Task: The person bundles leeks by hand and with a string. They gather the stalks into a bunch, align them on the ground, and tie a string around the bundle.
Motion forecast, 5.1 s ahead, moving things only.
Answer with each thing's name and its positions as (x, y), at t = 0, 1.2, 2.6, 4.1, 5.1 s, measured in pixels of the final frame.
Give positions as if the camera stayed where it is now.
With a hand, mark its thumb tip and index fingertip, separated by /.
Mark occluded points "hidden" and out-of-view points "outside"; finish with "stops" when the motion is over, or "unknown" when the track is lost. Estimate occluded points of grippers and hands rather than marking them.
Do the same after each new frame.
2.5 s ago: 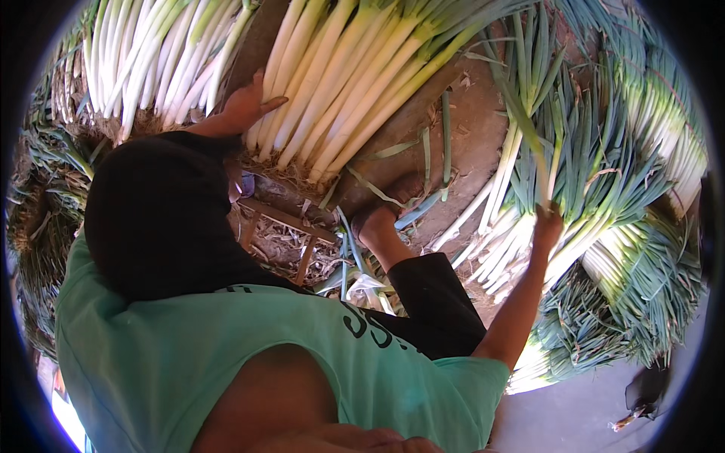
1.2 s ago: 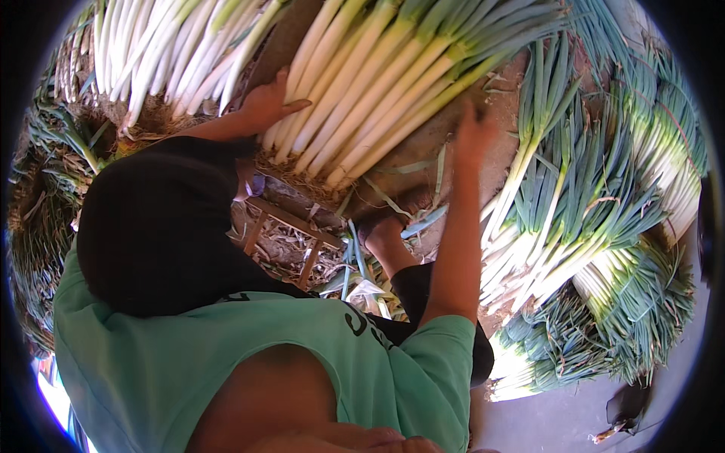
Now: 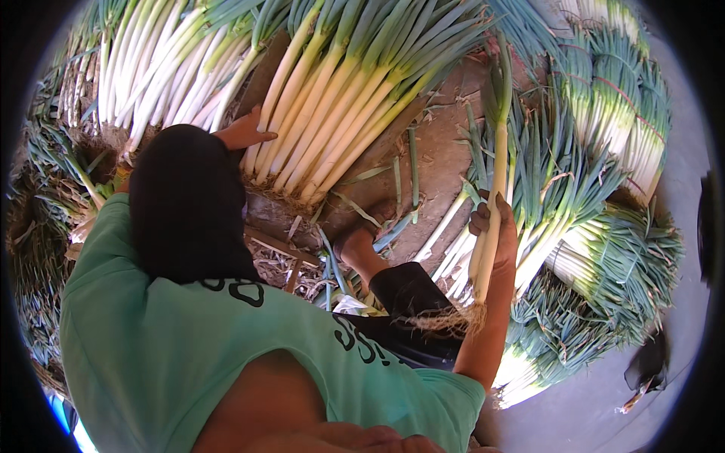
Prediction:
thick leek with roots: (497, 193) (460, 282) (373, 116) (370, 146) (379, 134)
thick leek with roots: hidden hidden (355, 83) (324, 96) (372, 116)
left hand: (273, 135)/(254, 105) (490, 127)/(474, 142) (409, 28)/(415, 46) (355, 41)/(355, 45) (370, 137)/(364, 120)
right hand: (501, 195)/(482, 193) (405, 312)/(427, 295) (332, 230)/(343, 221) (338, 181)/(358, 175) (333, 179)/(350, 177)

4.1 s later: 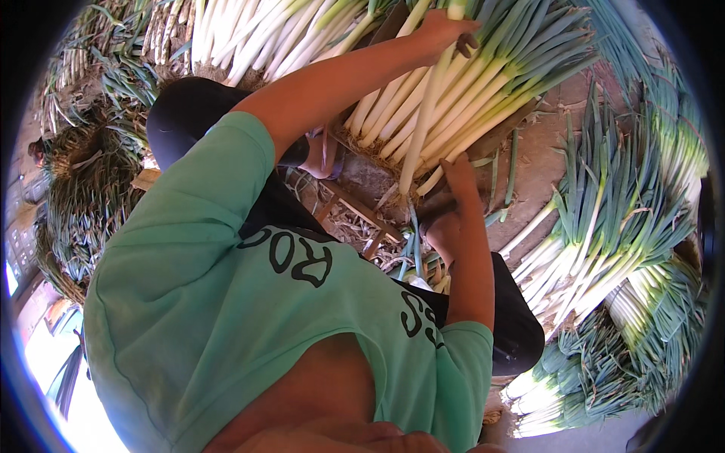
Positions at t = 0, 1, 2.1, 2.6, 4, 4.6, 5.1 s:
thick leek with roots: (476, 134) (486, 123) (496, 127) (491, 119) (488, 116) (488, 116) hidden
thick leek with roots: (439, 74) (481, 104) (471, 116) (465, 104) (465, 104) hidden hidden
long leek with green leaves: hidden hidden hidden hidden (585, 230) (638, 251) (491, 83)
left hand: (480, 26)/(478, 30) (479, 124)/(475, 106) (473, 140)/(470, 128) (441, 166)/(454, 156) (420, 169)/(448, 153) (432, 169)/(453, 151) (422, 183)/(444, 163)
right hand: (439, 160)/(459, 159) (435, 158)/(452, 160) (494, 118)/(528, 125) (483, 105)/(511, 99) (573, 249)/(580, 248) (626, 259)/(625, 261) (478, 106)/(464, 109)

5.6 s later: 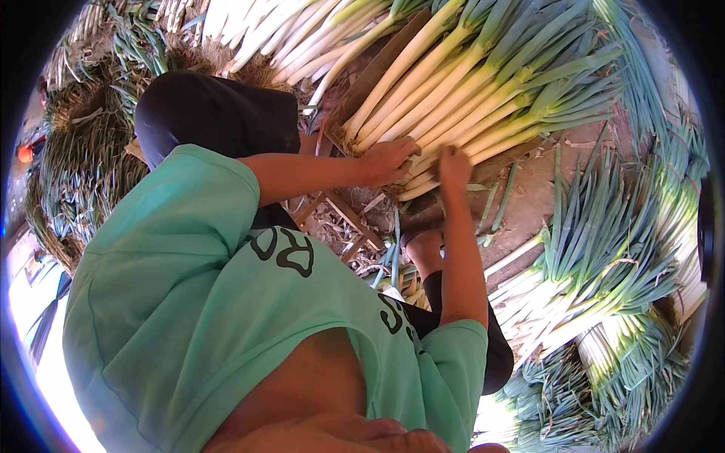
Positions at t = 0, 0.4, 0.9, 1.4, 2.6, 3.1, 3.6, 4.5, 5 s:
small handful of leeks: hidden hidden (566, 294) (560, 294) (499, 214) (487, 143) (488, 134) (479, 143) (479, 143)
left hand: (408, 164)/(415, 154) (419, 172)/(423, 160) (420, 177)/(420, 154) (420, 174)/(421, 151) (441, 270)/(447, 245) (449, 166)/(438, 148) (450, 171)/(461, 162) (428, 170)/(454, 161) (424, 166)/(451, 159)
right hand: (443, 143)/(445, 151) (466, 109)/(474, 117) (557, 288)/(573, 294) (550, 298)/(563, 296) (523, 181)/(522, 172) (516, 106)/(535, 116) (482, 120)/(510, 127) (521, 164)/(529, 152) (550, 305)/(561, 318)

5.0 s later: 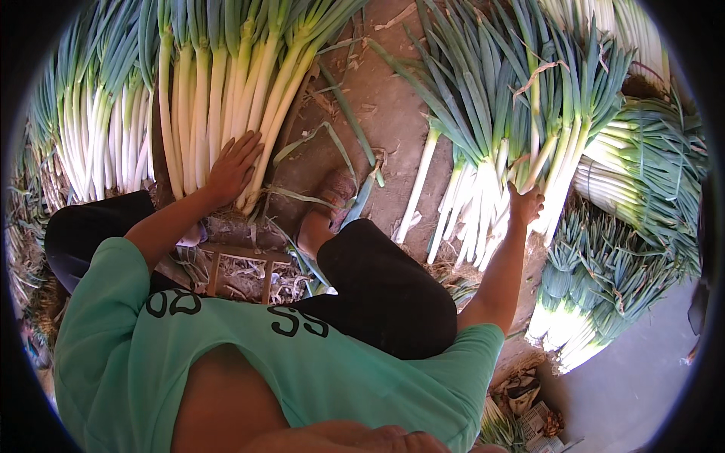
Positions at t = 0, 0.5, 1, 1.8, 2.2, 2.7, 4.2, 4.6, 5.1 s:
pair of leeks with roots: (530, 176) (527, 172) (478, 160) (338, 170) (324, 122) (272, 102) (253, 89) stops
single leek with roots: hidden hidden hidden hidden hidden hidden (270, 97) (262, 122) (263, 95)
left hand: (250, 168)/(262, 143) (247, 166)/(261, 142) (412, 167)/(416, 180) (352, 249)/(360, 235) (298, 225)/(294, 183) (271, 185)/(255, 179) (263, 151)/(273, 135) (258, 153)/(267, 137) (264, 168)/(274, 155)
right hand: (512, 184)/(537, 188) (513, 179)/(515, 182) (467, 154)/(457, 155) (354, 158)/(346, 166) (340, 64)/(354, 58) (276, 94)/(313, 69) (307, 51)/(329, 47) (297, 79)/(335, 63) (289, 97)/(311, 78)

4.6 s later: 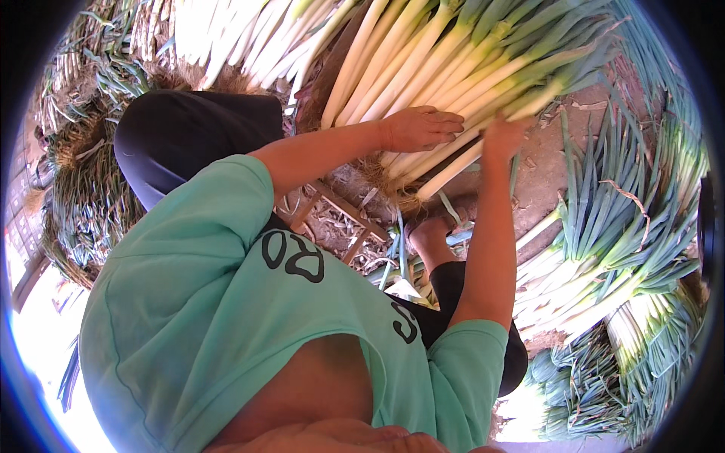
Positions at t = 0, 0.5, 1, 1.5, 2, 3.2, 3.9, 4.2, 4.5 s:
single leek with roots: (487, 145) (492, 115) (497, 115) (499, 107) (505, 97) (496, 115) stops
bunch of three leeks: hidden hidden hidden hidden hidden (565, 286) (573, 276) (586, 304) (603, 344)
left hand: (435, 144)/(454, 137) (434, 162)/(451, 159) (428, 169)/(444, 164) (428, 169)/(445, 160) (423, 169)/(436, 161) (418, 155)/(436, 152) (420, 157)/(434, 152) (427, 160)/(434, 153) (482, 170)/(482, 167)
right hand: (507, 109)/(544, 123) (486, 113)/(510, 110) (501, 93)/(521, 115) (485, 91)/(512, 107) (529, 68)/(532, 87) (537, 293)/(538, 294) (550, 281)/(569, 292) (574, 300)/(574, 299) (638, 325)/(630, 323)

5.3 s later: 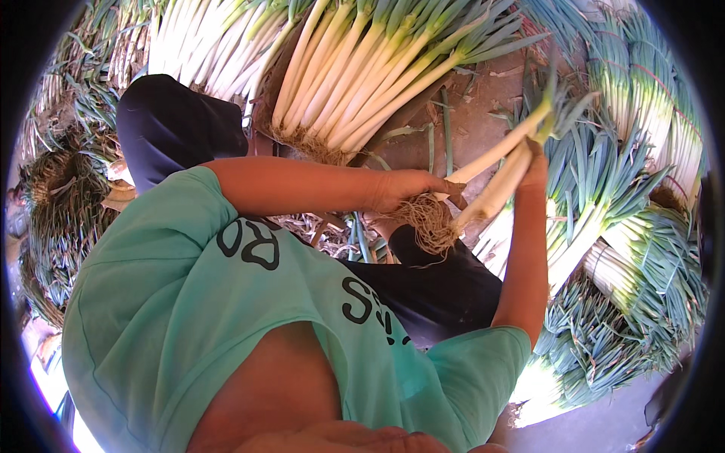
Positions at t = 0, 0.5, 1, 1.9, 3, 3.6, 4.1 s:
bunch of three leeks: (510, 161) (474, 153) (526, 152) (328, 50) (328, 43) (339, 43) (340, 55)
left hand: (458, 196)/(461, 213) (455, 205)/(453, 222) (471, 227)/(482, 207) (309, 122)/(299, 116) (341, 74)/(312, 61) (346, 76)/(317, 54) (347, 63)/(326, 55)
right hand: (529, 136)/(519, 132) (481, 140)/(466, 140) (536, 124)/(550, 120) (318, 57)/(345, 51) (330, 11)/(337, 1) (335, 15)/(334, 7) (317, 98)/(336, 93)

